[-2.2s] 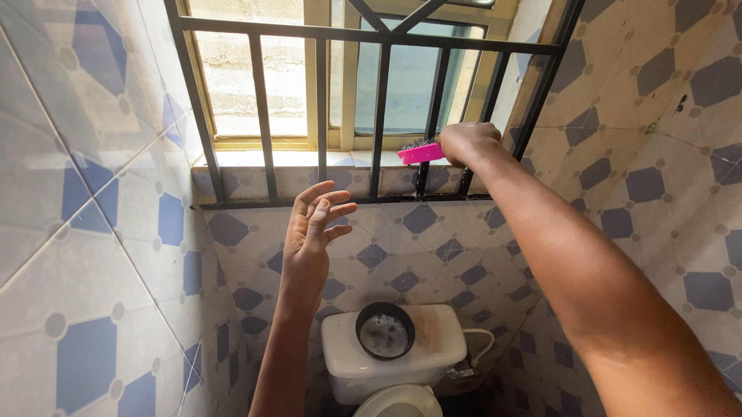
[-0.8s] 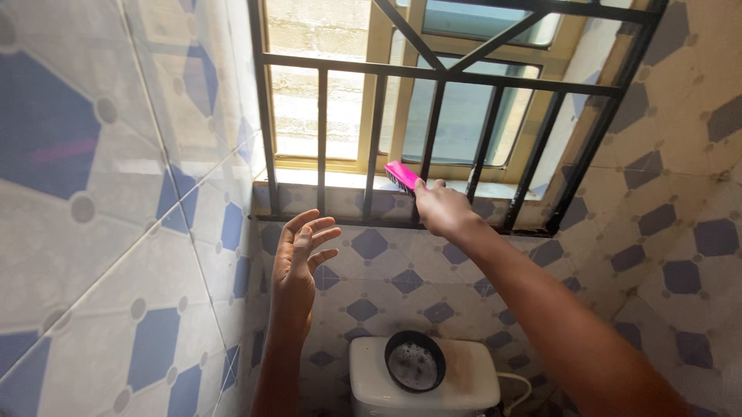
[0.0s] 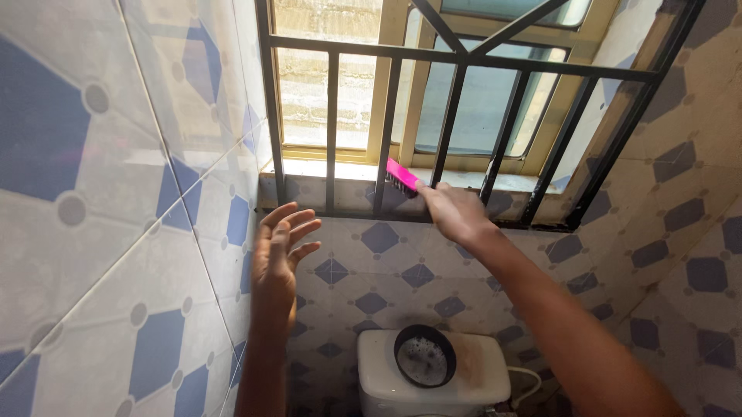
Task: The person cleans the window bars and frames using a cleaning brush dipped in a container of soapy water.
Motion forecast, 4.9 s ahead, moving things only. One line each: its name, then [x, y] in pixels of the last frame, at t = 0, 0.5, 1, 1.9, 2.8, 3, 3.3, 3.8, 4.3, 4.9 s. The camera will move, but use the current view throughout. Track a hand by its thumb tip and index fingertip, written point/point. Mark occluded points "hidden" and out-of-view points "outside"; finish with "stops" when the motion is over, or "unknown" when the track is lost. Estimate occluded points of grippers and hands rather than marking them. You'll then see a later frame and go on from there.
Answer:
pink cleaning brush with black bristles: [407, 180] [436, 321] [442, 348] [458, 285] [425, 181] [416, 154] [417, 167] [407, 170] [406, 176] [485, 186]
left hand: [282, 226]/[295, 207] [275, 290]/[287, 274] [273, 310]/[286, 292] [290, 283]/[303, 264] [331, 171]/[341, 152] [319, 171]/[332, 150] [314, 169]/[327, 150] [318, 168]/[330, 147] [325, 168]/[337, 148] [316, 167]/[330, 147]
right hand: [440, 198]/[418, 180] [460, 339]/[454, 327] [461, 358]/[457, 351] [493, 301]/[478, 298] [430, 176]/[432, 174] [424, 185]/[425, 184] [438, 187]/[442, 191] [428, 183]/[429, 189] [432, 180]/[435, 190] [518, 198]/[512, 192]

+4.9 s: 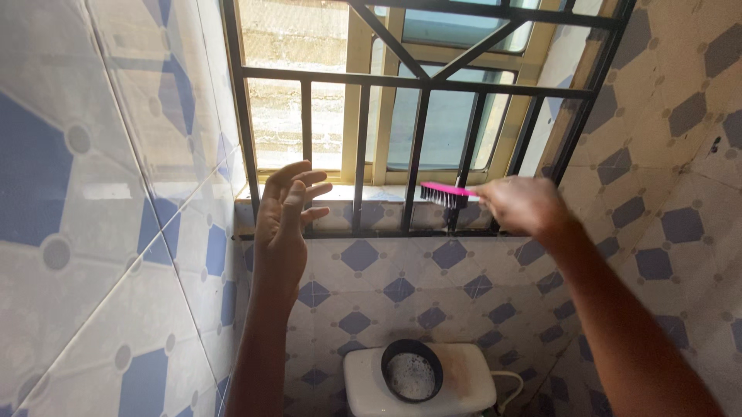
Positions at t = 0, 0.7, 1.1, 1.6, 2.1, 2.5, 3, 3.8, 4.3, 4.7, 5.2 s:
pink cleaning brush with black bristles: [453, 193] [413, 185] [394, 183] [412, 190] [421, 186] [420, 196] [408, 189] [435, 352] [430, 369] [421, 366] [420, 369]
left hand: [296, 186]/[307, 167] [293, 195]/[302, 176] [294, 202]/[303, 183] [319, 203]/[327, 184] [332, 204]/[339, 184] [329, 207]/[337, 185] [328, 202]/[336, 183] [294, 268]/[302, 250] [317, 357]/[326, 344] [326, 364]/[335, 351] [324, 361]/[333, 349]
right hand: [483, 202]/[477, 197] [467, 183]/[431, 183] [444, 191]/[429, 191] [442, 201]/[433, 201] [445, 195]/[448, 195] [425, 194]/[446, 210] [434, 205]/[433, 206] [458, 362]/[447, 346] [449, 379]/[442, 369] [449, 383]/[434, 368] [444, 390]/[427, 374]

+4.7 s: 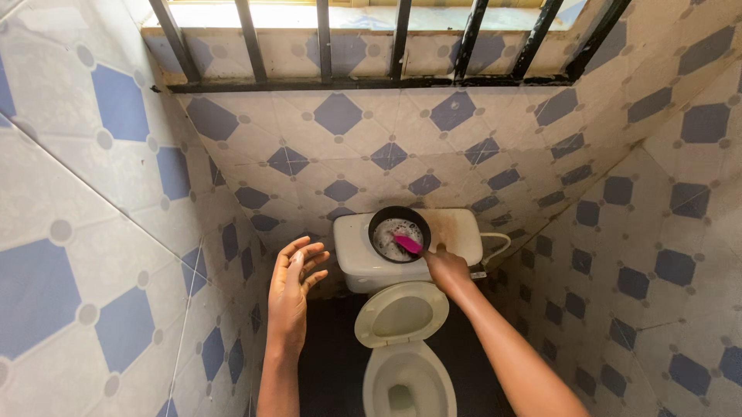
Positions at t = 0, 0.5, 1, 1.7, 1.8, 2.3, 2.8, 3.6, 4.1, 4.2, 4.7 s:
pink cleaning brush with black bristles: [410, 246] [409, 248] [411, 247] [388, 71] [401, 62] [391, 79] [384, 53] [412, 97] [444, 92] [442, 87] [456, 99]
left hand: [297, 255]/[309, 240] [294, 252]/[306, 237] [295, 242]/[308, 226] [273, 167]/[292, 141] [256, 167]/[279, 139] [219, 132]/[242, 103] [249, 124]/[270, 91] [209, 129]/[231, 102] [225, 124]/[244, 94] [235, 111]/[257, 81] [241, 128]/[259, 97]
right hand: [437, 262]/[423, 247] [432, 267]/[416, 252] [429, 262]/[423, 256] [435, 99]/[427, 92] [451, 71]/[446, 62] [436, 80]/[437, 85] [438, 56]/[445, 66] [446, 112]/[449, 116] [488, 113]/[487, 122] [489, 109]/[486, 113] [503, 120]/[501, 121]

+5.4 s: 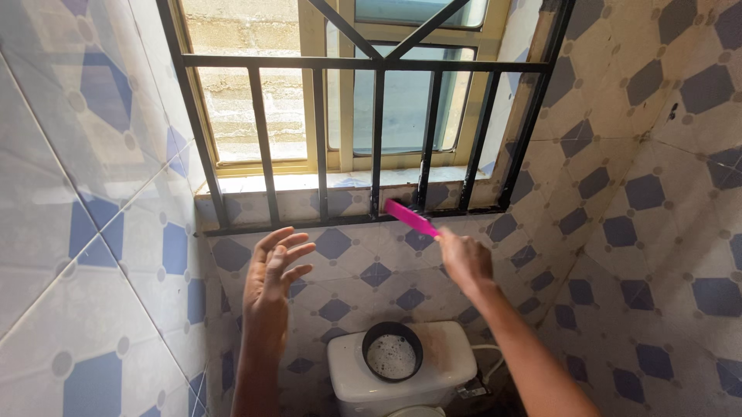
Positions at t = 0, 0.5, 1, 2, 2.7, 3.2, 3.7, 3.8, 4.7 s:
pink cleaning brush with black bristles: [416, 220] [435, 259] [359, 234] [306, 241] [306, 288] [383, 295] [425, 359] [427, 360] [406, 352]
left hand: [282, 250]/[290, 231] [248, 292]/[261, 277] [251, 313]/[265, 297] [268, 262]/[279, 247] [251, 272]/[262, 258] [259, 293]/[271, 280] [303, 331]/[313, 319] [307, 340]/[316, 327] [302, 362]/[311, 350]
right hand: [444, 238]/[445, 239] [464, 279]/[462, 280] [393, 245]/[393, 250] [346, 249]/[343, 255] [339, 287]/[349, 295] [410, 299]/[414, 306] [446, 386]/[446, 376] [448, 385]/[448, 371] [421, 363]/[418, 357]

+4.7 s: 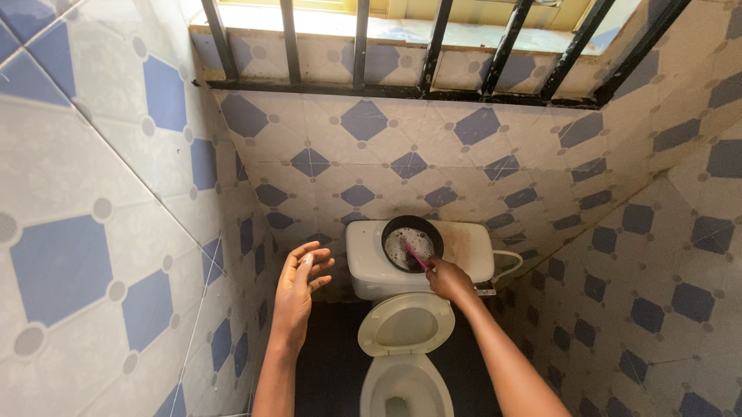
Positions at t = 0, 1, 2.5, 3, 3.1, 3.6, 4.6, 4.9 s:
pink cleaning brush with black bristles: [416, 256] [508, 16] [431, 30] [466, 15] [453, 23] [403, 21] [382, 20] [375, 25]
left hand: [307, 256]/[319, 245] [333, 134]/[353, 118] [294, 121]/[315, 102] [248, 108]/[271, 87] [245, 109]/[268, 88] [242, 101]/[264, 79] [182, 93]/[209, 62] [180, 91]/[206, 61]
right hand: [430, 269]/[428, 263] [535, 40]/[532, 42] [475, 60]/[457, 49] [500, 37]/[517, 50] [502, 42]/[517, 51] [433, 52]/[439, 55] [425, 29]/[405, 30] [426, 42]/[392, 35]

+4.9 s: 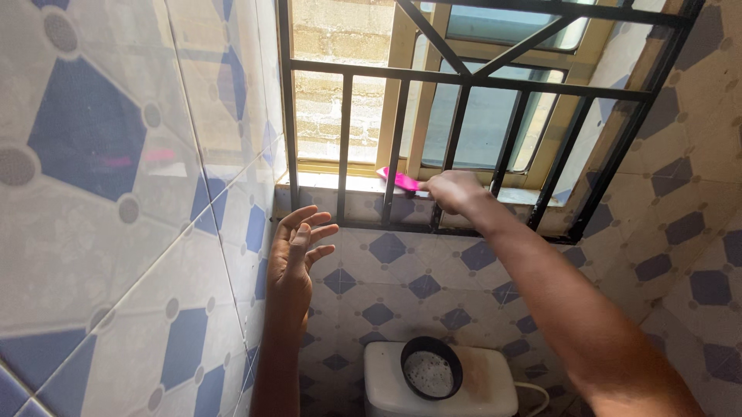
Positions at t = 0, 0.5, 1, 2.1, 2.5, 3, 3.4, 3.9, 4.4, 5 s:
pink cleaning brush with black bristles: [405, 182] [415, 185] [404, 189] [420, 197] [420, 210] [424, 229] [425, 228] [424, 231] [394, 188] [372, 170]
left hand: [304, 228]/[315, 211] [313, 217]/[323, 199] [321, 209]/[332, 191] [309, 216]/[321, 197] [330, 236]/[346, 223] [296, 250]/[312, 236] [326, 244]/[341, 232] [331, 246]/[342, 232] [305, 232]/[318, 217] [282, 226]/[299, 210]
right hand: [441, 192]/[417, 188] [442, 193]/[433, 195] [429, 205]/[425, 206] [430, 230]/[427, 203] [414, 255]/[422, 228] [454, 280]/[441, 247] [472, 250]/[443, 226] [471, 261]/[446, 237] [425, 219]/[421, 197] [378, 190]/[392, 187]

